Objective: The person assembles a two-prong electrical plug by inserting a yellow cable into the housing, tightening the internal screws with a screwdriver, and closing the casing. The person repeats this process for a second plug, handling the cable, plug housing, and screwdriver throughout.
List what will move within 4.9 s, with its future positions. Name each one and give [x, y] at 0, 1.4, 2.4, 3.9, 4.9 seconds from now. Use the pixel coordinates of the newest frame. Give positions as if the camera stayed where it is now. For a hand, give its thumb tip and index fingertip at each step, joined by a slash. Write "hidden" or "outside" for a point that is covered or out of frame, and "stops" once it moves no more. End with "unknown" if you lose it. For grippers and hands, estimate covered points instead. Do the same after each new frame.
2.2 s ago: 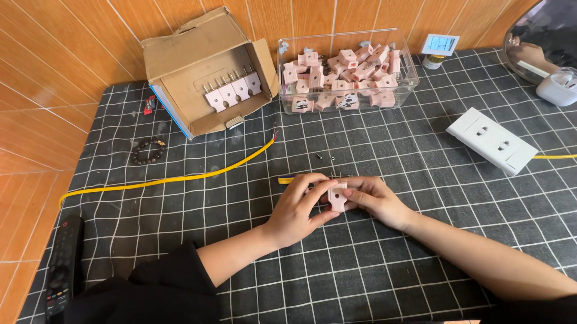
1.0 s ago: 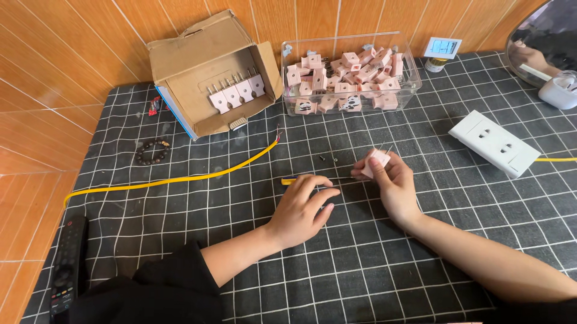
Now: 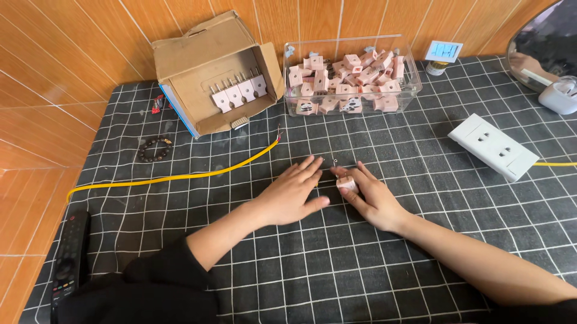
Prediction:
pink two-prong plug: [346, 185] [345, 182] [343, 185] [337, 185] [340, 174]
left hand: [329, 202]/[319, 176] [305, 178]/[313, 174] [300, 175]/[304, 172] [305, 169]/[304, 167] [334, 174]/[337, 173]
right hand: [338, 189]/[336, 182] [336, 187]/[334, 181] [336, 190]/[333, 185] [331, 192]/[328, 183] [335, 183]/[330, 169]

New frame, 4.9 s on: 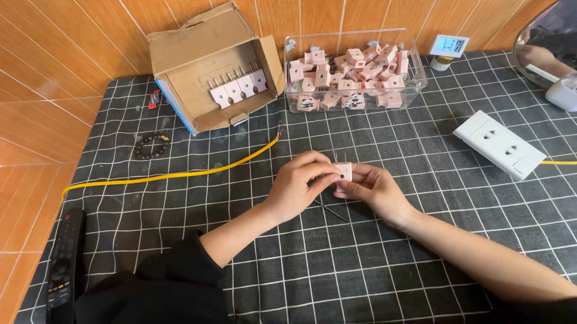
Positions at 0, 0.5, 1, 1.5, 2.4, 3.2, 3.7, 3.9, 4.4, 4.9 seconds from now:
pink two-prong plug: [342, 174] [340, 174] [343, 170] [355, 157] [344, 170] [363, 150] [361, 152] stops
yellow-handled screwdriver: [321, 204] [321, 204] [321, 204] [321, 204] [321, 204] [321, 156] [323, 172] stops
left hand: [336, 173]/[339, 173] [337, 179]/[332, 168] [328, 165]/[329, 155] [323, 183]/[323, 182] [340, 177]/[345, 164] [314, 165]/[317, 151] [324, 178]/[323, 169] [325, 177]/[323, 169] [326, 174]/[317, 168] [327, 178]/[324, 174]
right hand: [337, 183]/[331, 167] [336, 185]/[327, 166] [340, 178]/[332, 160] [353, 163]/[349, 153] [342, 177]/[339, 168] [355, 157]/[359, 152] [353, 160]/[359, 155] [352, 160]/[359, 156] [350, 161]/[360, 156] [349, 166]/[360, 160]

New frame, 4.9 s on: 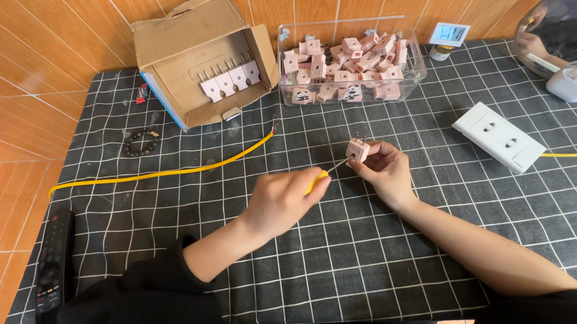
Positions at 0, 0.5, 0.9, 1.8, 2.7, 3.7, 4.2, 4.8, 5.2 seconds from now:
pink two-prong plug: [357, 151] [355, 152] [352, 155] [347, 159] [351, 155] [351, 154] [353, 153] [353, 155] [369, 138]
yellow-handled screwdriver: [322, 176] [333, 171] [330, 172] [320, 183] [320, 172] [315, 170] [317, 167] [321, 169] [300, 156]
left hand: [326, 179]/[322, 174] [329, 185]/[332, 169] [323, 179]/[334, 173] [327, 183]/[339, 178] [323, 178]/[319, 161] [322, 175]/[314, 147] [317, 173]/[315, 162] [316, 175]/[323, 166] [301, 164]/[301, 153]
right hand: [348, 163]/[359, 157] [348, 162]/[358, 157] [347, 165]/[356, 159] [341, 170]/[349, 162] [345, 164]/[353, 157] [347, 164]/[355, 157] [348, 163]/[356, 156] [348, 163]/[356, 158] [367, 145]/[370, 141]

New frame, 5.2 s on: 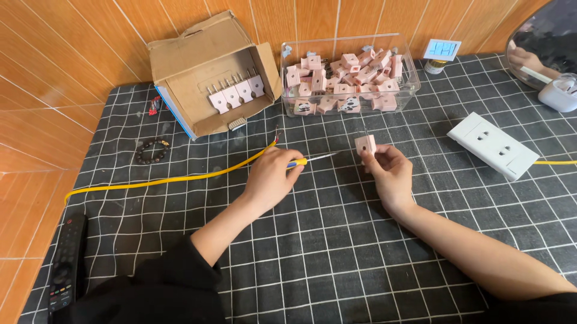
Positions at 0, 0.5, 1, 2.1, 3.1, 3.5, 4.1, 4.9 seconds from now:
pink two-prong plug: [365, 146] [336, 182] hidden [206, 106] stops
left hand: [301, 170]/[301, 159] [327, 188]/[331, 173] [209, 107]/[200, 96] [178, 107]/[175, 110] [186, 109]/[170, 128] [287, 177]/[280, 175] [306, 195]/[311, 183] [304, 195]/[310, 184]
right hand: [363, 152]/[367, 149] [333, 192]/[333, 173] [336, 187]/[335, 166] [337, 187]/[333, 174] [337, 186]/[332, 175] [337, 187]/[333, 177] [335, 188]/[331, 184] [327, 89]/[332, 88]

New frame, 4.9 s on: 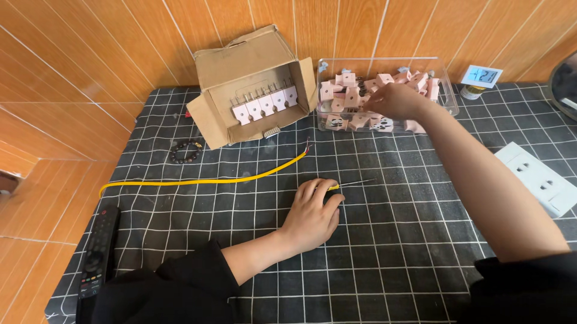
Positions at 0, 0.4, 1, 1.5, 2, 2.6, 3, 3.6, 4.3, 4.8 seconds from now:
pink two-prong plug: hidden hidden [378, 114] [367, 206] [378, 189] [382, 180] [385, 177] stops
yellow-handled screwdriver: [334, 187] [333, 187] [334, 189] [334, 189] [333, 183] [338, 193] [342, 197] [341, 196] [331, 185] [331, 187]
left hand: [334, 210]/[341, 200] [334, 211]/[341, 200] [328, 206]/[340, 200] [326, 197]/[335, 183] [333, 189]/[335, 175] [342, 199]/[341, 191] [342, 201]/[344, 190] [341, 201]/[344, 191] [332, 186]/[334, 181] [334, 188]/[334, 181]
right hand: [364, 107]/[367, 106] [368, 118]/[365, 109] [376, 128]/[377, 102] [367, 204]/[358, 190] [380, 190]/[373, 175] [394, 177]/[382, 170] stops

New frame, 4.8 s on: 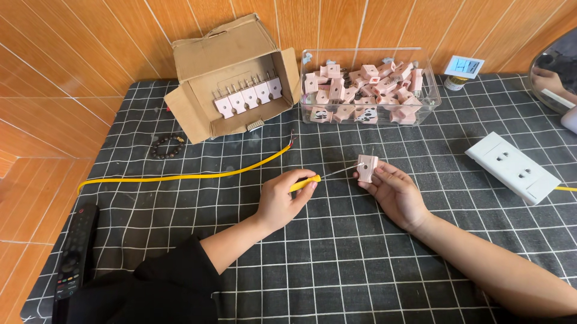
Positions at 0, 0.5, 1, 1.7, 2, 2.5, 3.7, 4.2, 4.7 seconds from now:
left hand: [314, 181]/[315, 174] [310, 181]/[314, 172] [309, 181]/[314, 172] [311, 182]/[314, 171] [312, 182]/[314, 171] [312, 182]/[314, 172] [312, 187]/[317, 177] [313, 186]/[321, 180] [311, 186]/[320, 185]
right hand: [377, 169]/[362, 161] [376, 169]/[360, 160] [377, 168]/[361, 160] [376, 168]/[361, 160] [376, 168]/[361, 159] [377, 168]/[361, 159] [367, 178]/[361, 163] [362, 179]/[359, 163] [382, 169]/[358, 160]

